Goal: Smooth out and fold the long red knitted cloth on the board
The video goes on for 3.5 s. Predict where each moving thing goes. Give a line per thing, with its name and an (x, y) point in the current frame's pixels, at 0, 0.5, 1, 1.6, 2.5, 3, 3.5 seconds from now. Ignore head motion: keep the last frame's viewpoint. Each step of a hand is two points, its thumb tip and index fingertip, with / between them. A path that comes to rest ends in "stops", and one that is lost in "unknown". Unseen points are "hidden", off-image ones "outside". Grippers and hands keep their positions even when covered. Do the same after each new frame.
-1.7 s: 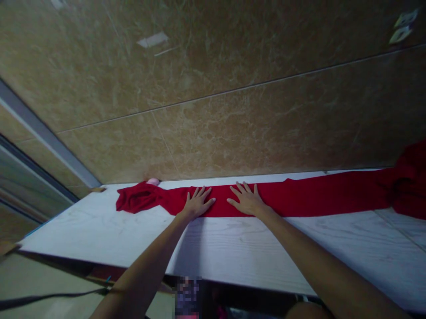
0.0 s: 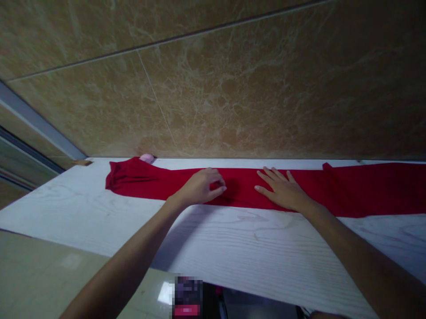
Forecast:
left hand: (222, 186)/(219, 188) (235, 203)/(237, 196) (226, 194)/(234, 193) (229, 193)/(233, 191) (227, 192)/(229, 190) (225, 188)/(225, 184) (185, 189)/(184, 177)

